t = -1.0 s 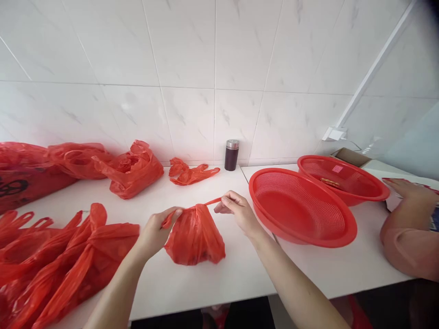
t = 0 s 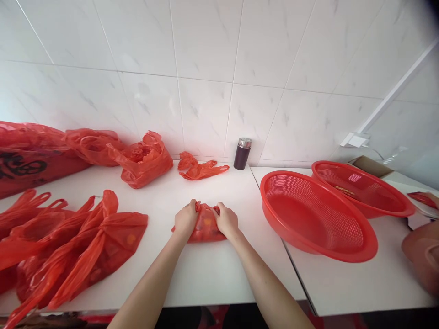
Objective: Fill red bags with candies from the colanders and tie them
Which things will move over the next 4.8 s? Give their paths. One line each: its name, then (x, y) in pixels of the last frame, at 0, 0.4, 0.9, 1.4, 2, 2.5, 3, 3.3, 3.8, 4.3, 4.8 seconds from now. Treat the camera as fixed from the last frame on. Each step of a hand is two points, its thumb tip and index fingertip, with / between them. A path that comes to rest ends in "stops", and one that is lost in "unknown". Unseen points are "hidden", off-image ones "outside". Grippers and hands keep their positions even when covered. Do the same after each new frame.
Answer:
small filled red bag: (205, 225) (205, 225) (204, 226) (213, 226) outside outside outside outside outside outside outside
left hand: (201, 206)/(197, 209) (201, 210)/(196, 208) (178, 211)/(181, 223) (206, 210)/(205, 206) outside outside outside outside outside unknown
right hand: (213, 208)/(216, 214) (214, 209)/(219, 215) (232, 199)/(234, 209) (236, 198)/(236, 208) (224, 205)/(228, 203) (161, 260)/(165, 253) (164, 254)/(169, 250) (164, 254)/(169, 250) (164, 254)/(168, 252) (164, 255)/(168, 254) (161, 255)/(165, 256)

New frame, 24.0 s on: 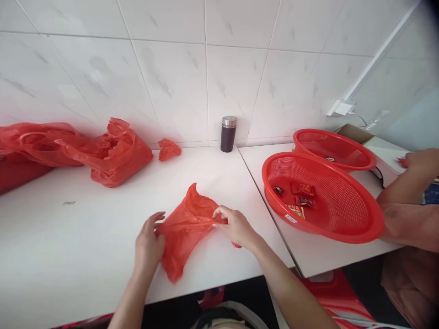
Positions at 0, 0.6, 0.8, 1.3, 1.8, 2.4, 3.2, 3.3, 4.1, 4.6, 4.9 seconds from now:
thin red plastic bag: (185, 228) (208, 216) (213, 217) (203, 239) (205, 226) (217, 268) (216, 248) (214, 239) hidden hidden hidden
red plastic colander: (321, 197) (321, 197) (321, 197) (321, 197) (321, 197) (295, 191) (271, 175) stops
red and yellow biscuit packet: (296, 210) (296, 210) (296, 210) (296, 210) (296, 210) (271, 196) (247, 182) (250, 174) (218, 224) stops
small dark red candy: (279, 191) (279, 191) (279, 191) (279, 191) (279, 191) (279, 191) (279, 191) (279, 191) (279, 191) (259, 180) (251, 176)
small dark red candy: (305, 202) (305, 202) (305, 202) (305, 202) (305, 202) (305, 202) (305, 202) (305, 202) hidden hidden (261, 183)
left hand: (160, 237)/(166, 215) (185, 223)/(182, 224) (175, 220)/(172, 222) (175, 217)/(176, 220) (173, 236)/(180, 215) (179, 247)/(186, 230) (182, 243)/(183, 225) (185, 241)/(183, 222) unknown
right hand: (216, 223)/(216, 220) (201, 225)/(195, 230) unknown

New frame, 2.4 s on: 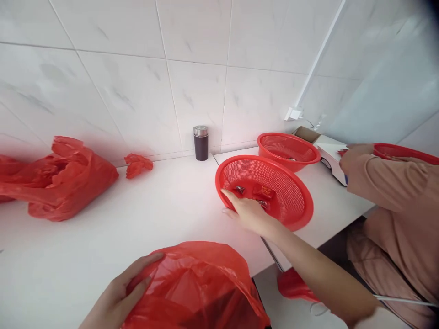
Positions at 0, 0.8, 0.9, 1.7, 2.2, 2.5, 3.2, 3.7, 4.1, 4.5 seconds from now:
thin red plastic bag: (195, 291) (195, 268) (193, 259) hidden hidden hidden (188, 260) (188, 260) (181, 261) (172, 275)
red plastic colander: (264, 193) (243, 181) stops
red and yellow biscuit packet: (246, 200) (225, 189) (225, 182) (196, 241) stops
small dark red candy: (238, 190) (238, 190) (238, 190) (238, 190) (230, 185) (227, 183) (166, 249) (166, 249) (166, 249) hidden
small dark red candy: (263, 204) (263, 204) (263, 204) hidden hidden (236, 189) (185, 262) stops
red square snack packet: (264, 192) (264, 192) (264, 192) (264, 192) (264, 192) (264, 192) (246, 185) (238, 182) (183, 248) (174, 258)
left hand: (153, 277)/(162, 255) (157, 272)/(158, 250) (159, 268)/(158, 246) unknown
right hand: (225, 209)/(223, 191) (230, 197)/(222, 189) (227, 187)/(223, 184) (212, 231)/(196, 220) (233, 194)/(227, 185) (229, 186)/(224, 183) (215, 189)/(209, 181) (241, 192)/(232, 178) (200, 263)/(174, 252) (235, 261)/(237, 263)

